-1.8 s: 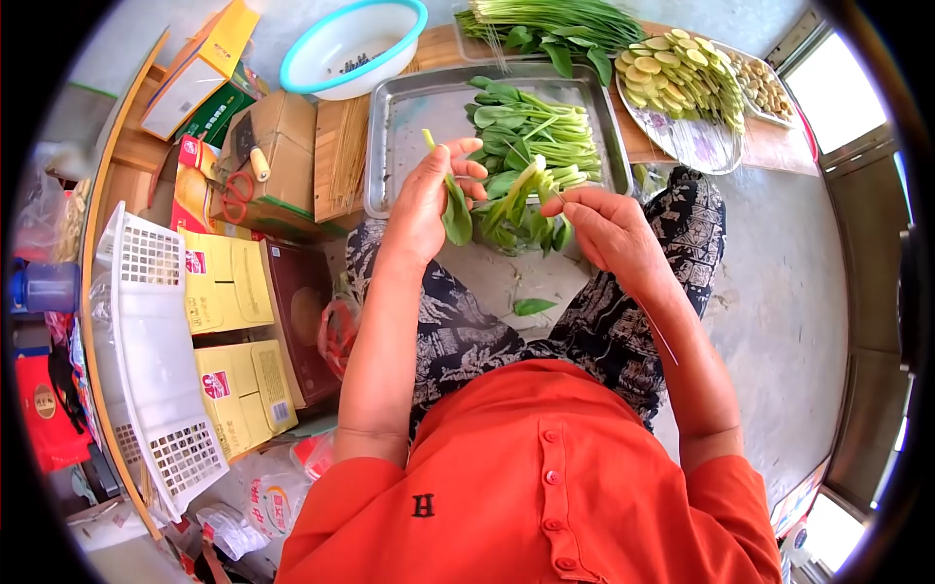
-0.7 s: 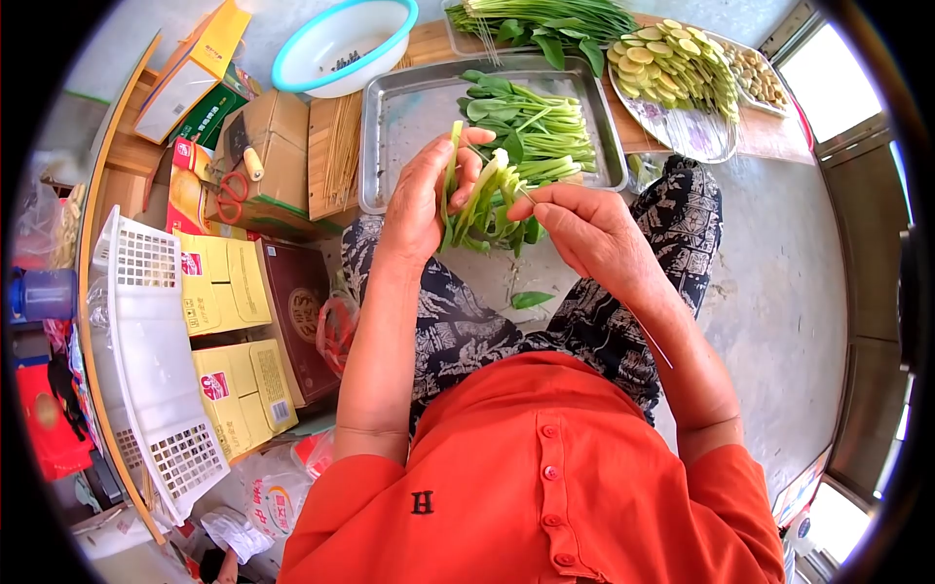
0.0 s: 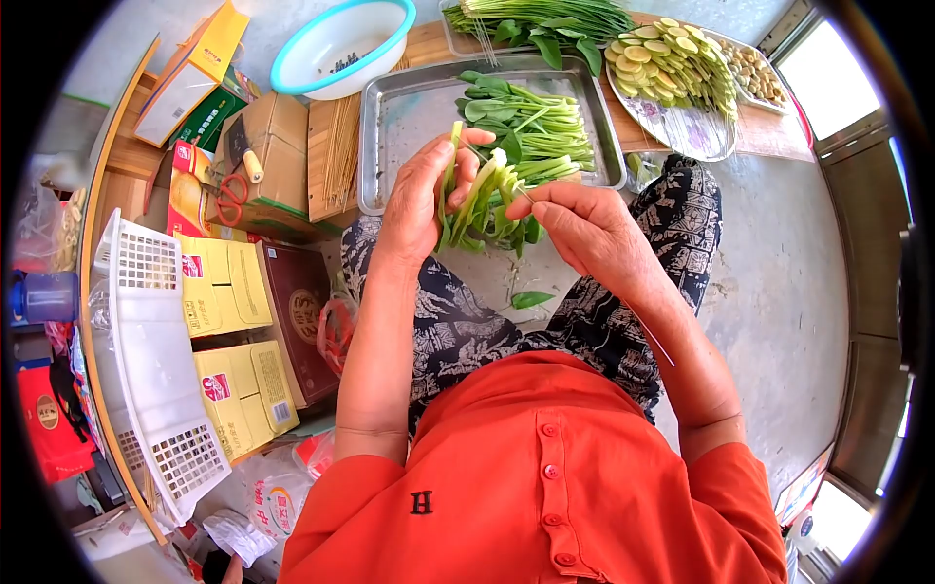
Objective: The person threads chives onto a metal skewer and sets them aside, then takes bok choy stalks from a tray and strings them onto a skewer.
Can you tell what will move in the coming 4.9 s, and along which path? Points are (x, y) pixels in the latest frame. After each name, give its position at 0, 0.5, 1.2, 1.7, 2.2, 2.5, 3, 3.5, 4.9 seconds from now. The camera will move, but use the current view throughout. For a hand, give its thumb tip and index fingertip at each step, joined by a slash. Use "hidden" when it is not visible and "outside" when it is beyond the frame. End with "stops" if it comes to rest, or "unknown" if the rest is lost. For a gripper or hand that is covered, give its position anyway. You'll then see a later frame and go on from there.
metal skewer with bok choy: (513, 185) (520, 174) (585, 175) (686, 148) (693, 155) (692, 154) (681, 152) (678, 152) (646, 156)
bok choy stalk: (446, 182) (470, 202) (546, 218) hidden hidden hidden hidden hidden hidden
small bunch of bok choy stalks: hidden hidden hidden hidden hidden hidden hidden (512, 159) (442, 74)
left hand: (444, 139)/(484, 138) (482, 153)/(510, 152) (572, 179)/(580, 179) (558, 158)/(554, 157) (559, 176)/(555, 173) (557, 164)/(553, 165) (534, 124)/(528, 114) (559, 169)/(560, 155) (407, 20)/(415, 15)
right hand: (538, 209)/(517, 221) (542, 192)/(523, 209) (597, 193)/(579, 210) (697, 157)/(678, 154) (702, 166)/(684, 163) (701, 168)/(682, 166) (688, 166)/(672, 168) (686, 165)/(669, 167) (656, 167)/(639, 174)

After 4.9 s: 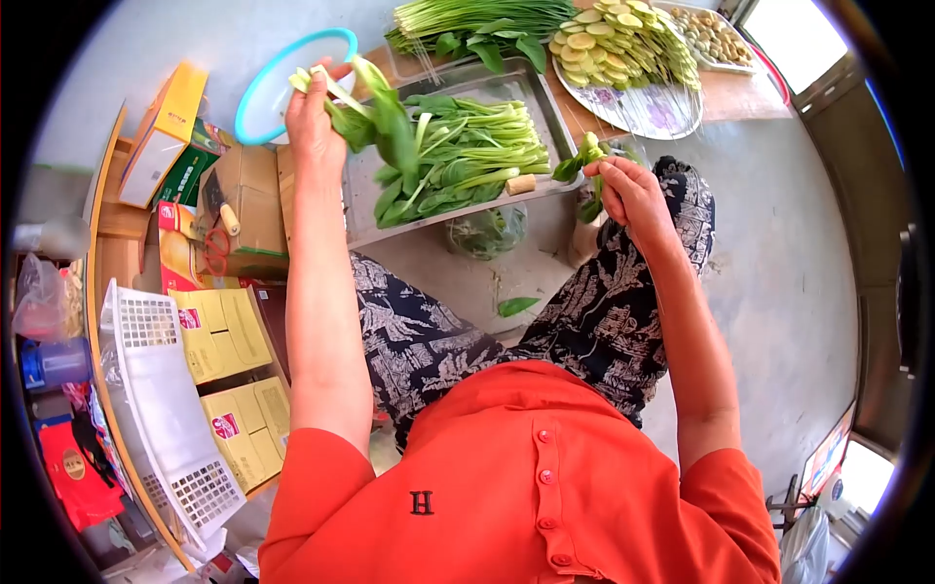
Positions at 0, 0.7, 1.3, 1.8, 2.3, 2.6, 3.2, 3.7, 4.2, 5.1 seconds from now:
metal skewer with bok choy: (592, 155) (533, 157) (404, 208) (390, 219) (381, 211) (403, 205) (414, 193) (372, 239) (374, 243) (407, 229)
small bunch of bok choy stalks: (365, 114) (375, 186) (365, 225) (349, 233) (351, 212) (342, 233) (286, 234) (327, 239) (327, 241) (343, 236)
left hand: (317, 70)/(328, 60) (353, 134)/(352, 128) (351, 171)/(344, 162) (335, 181)/(329, 174) (356, 188)/(353, 182) (330, 196)/(340, 177) (268, 205)/(274, 185) (308, 204)/(338, 180) (314, 210)/(343, 187) (330, 196)/(354, 177)
right hand: (604, 164)/(587, 176) (550, 165)/(534, 182) (418, 222)/(410, 243) (406, 232)/(400, 253) (400, 228)/(391, 251) (421, 214)/(411, 237) (436, 212)/(421, 227) (395, 259)/(394, 275) (398, 264)/(397, 282) (433, 249)/(424, 266)

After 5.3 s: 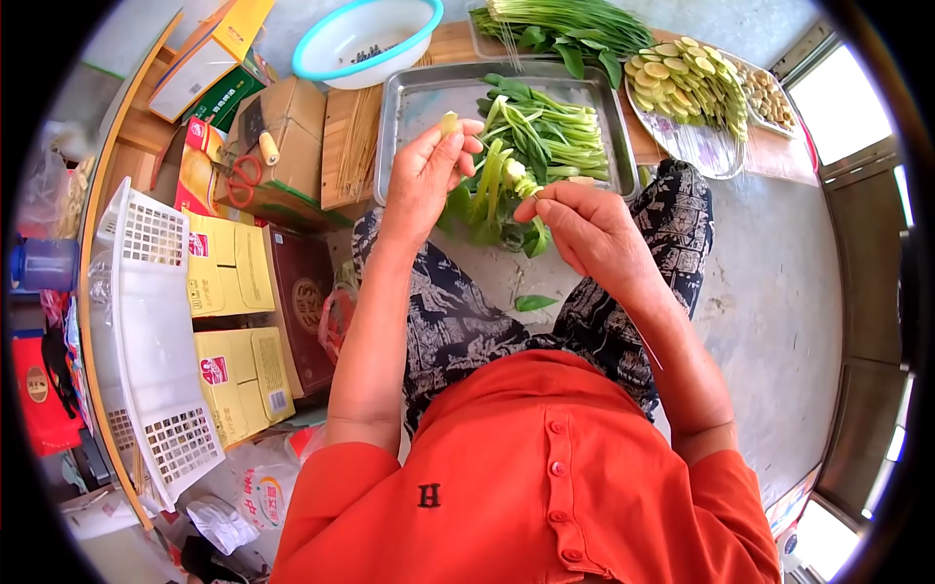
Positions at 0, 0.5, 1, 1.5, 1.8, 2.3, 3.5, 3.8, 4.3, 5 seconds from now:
metal skewer with bok choy: (522, 184) (517, 181) (512, 178) (538, 171) (562, 177) (622, 183) (602, 170) (575, 178) (564, 182) (566, 183)
small bunch of bok choy stalks: (450, 175) (464, 177) (475, 182) (499, 183) (520, 198) hidden hidden hidden hidden hidden
small bunch of bok choy stalks: hidden hidden hidden hidden hidden (522, 137) (495, 145) (487, 160) stops
left hand: (459, 130)/(480, 127) (470, 133)/(491, 133) (476, 140)/(489, 135) (507, 151)/(526, 141) (538, 162)/(550, 162) (505, 121)/(509, 125) (488, 108)/(490, 108) (495, 126)/(486, 120) stops

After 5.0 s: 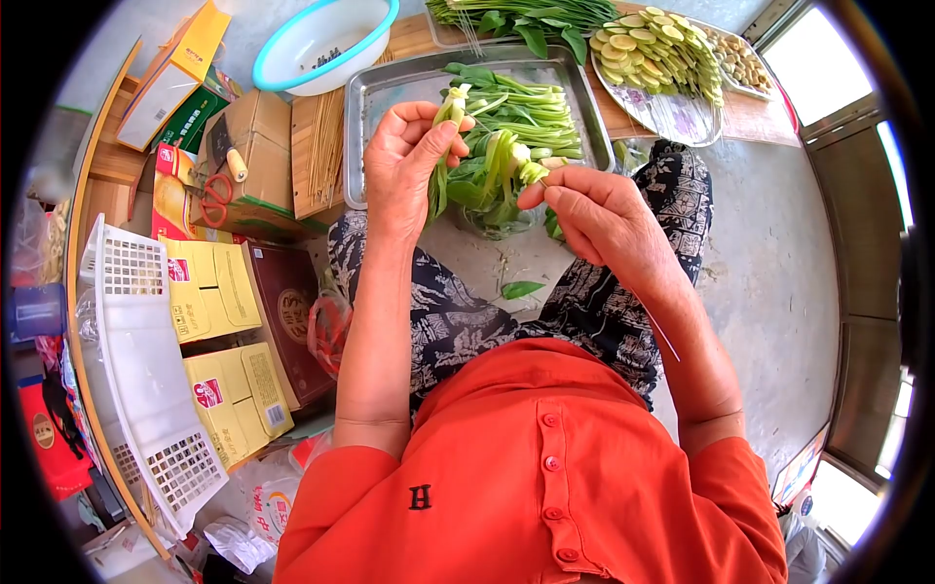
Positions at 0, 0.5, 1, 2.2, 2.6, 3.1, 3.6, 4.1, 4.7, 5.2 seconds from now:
metal skewer with bok choy: (526, 168) (532, 171) (520, 163) (548, 175) (587, 167) (600, 165) (593, 168) (568, 163) (546, 166) (547, 169)
small bunch of bok choy stalks: (441, 158) (442, 150) (477, 167) (500, 194) hidden hidden hidden hidden hidden hidden
bok choy stalk: hidden hidden hidden hidden (451, 123) (455, 119) (455, 114) (464, 123) (467, 135) (467, 137)
left hand: (451, 121)/(442, 112) (452, 125)/(443, 114) (472, 142)/(463, 124) (531, 161)/(542, 153) (451, 94)/(454, 94) (491, 105)/(491, 105) (486, 95)/(486, 93) (456, 84)/(472, 80) (454, 97)/(476, 87) (453, 97)/(474, 90)
right hand: (553, 189)/(527, 207) (558, 194)/(534, 214) (550, 182)/(524, 203) (574, 190)/(556, 212) (609, 181)/(594, 195) (620, 181)/(603, 193) (612, 186)/(597, 198) (596, 187)/(574, 205) (573, 189)/(551, 210) (572, 190)/(550, 211)

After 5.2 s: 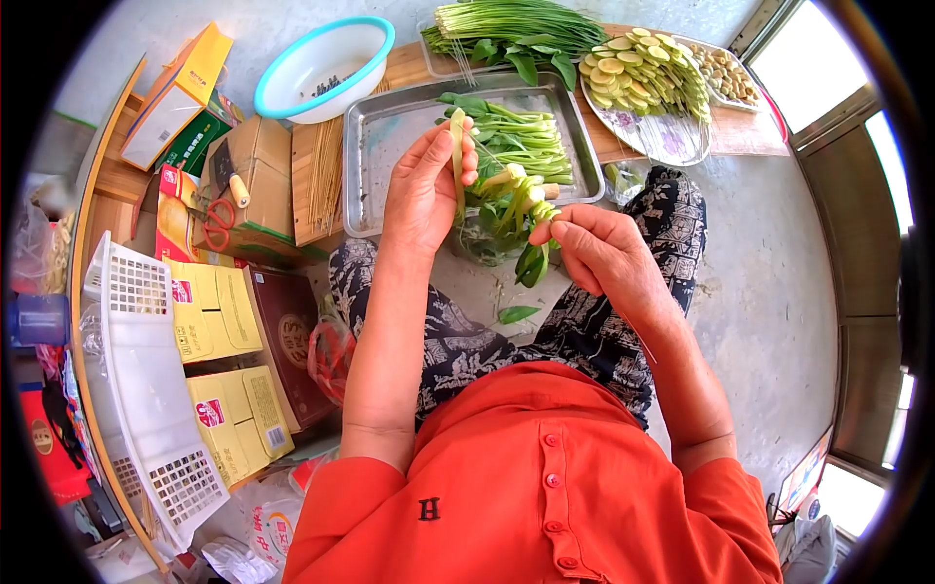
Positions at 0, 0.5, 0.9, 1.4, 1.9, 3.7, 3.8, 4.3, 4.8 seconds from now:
metal skewer with bok choy: (533, 203) (532, 200) (539, 180) (584, 194) (570, 196) hidden (499, 188) (497, 180) (580, 202)
bok choy stalk: (459, 172) (455, 172) (491, 169) hidden hidden hidden hidden hidden hidden
bok choy stalk: hidden hidden hidden (437, 149) (421, 148) (436, 162) (435, 163) (445, 173) (536, 187)
left hand: (445, 134)/(465, 126) (447, 139)/(463, 125) (482, 142)/(494, 132) (461, 124)/(448, 121) (428, 111)/(427, 107) (402, 117)/(438, 105) (402, 118)/(437, 106) (431, 133)/(452, 120) (432, 129)/(437, 129)
right hand: (557, 223)/(537, 244) (557, 221)/(537, 244) (567, 206)/(545, 225) (607, 215)/(590, 229) (596, 217)/(580, 232) unknown

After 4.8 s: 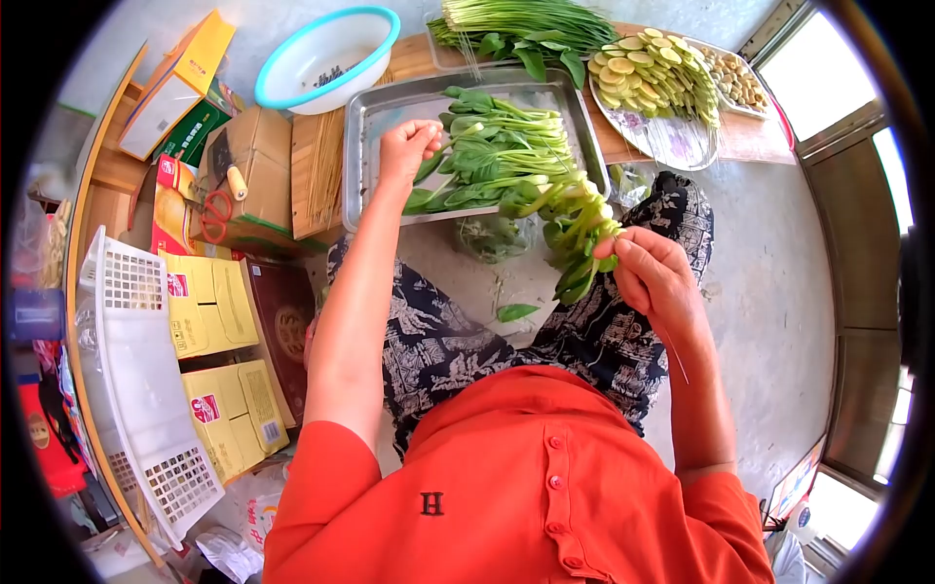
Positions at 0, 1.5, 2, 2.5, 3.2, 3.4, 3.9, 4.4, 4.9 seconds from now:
metal skewer with bok choy: (589, 212) (518, 183) (523, 183) (553, 189) (586, 196) (595, 208) (574, 209) (540, 207) (500, 200)
bok choy stalk: (427, 169) (445, 142) (454, 142) (454, 145) (535, 185) hidden hidden hidden hidden
bok choy stalk: hidden hidden hidden hidden (429, 198) (436, 196) (405, 183) (351, 190) (422, 173)
left hand: (436, 125)/(441, 124) (427, 111)/(449, 103) (436, 115)/(459, 105) (437, 113)/(459, 102) (433, 148)/(436, 147) (449, 175)/(446, 173) (419, 169)/(423, 160) (369, 164)/(369, 164) (429, 140)/(428, 134)
right hand: (622, 240)/(600, 258) (554, 217)/(528, 240) (557, 219)/(531, 241) unknown

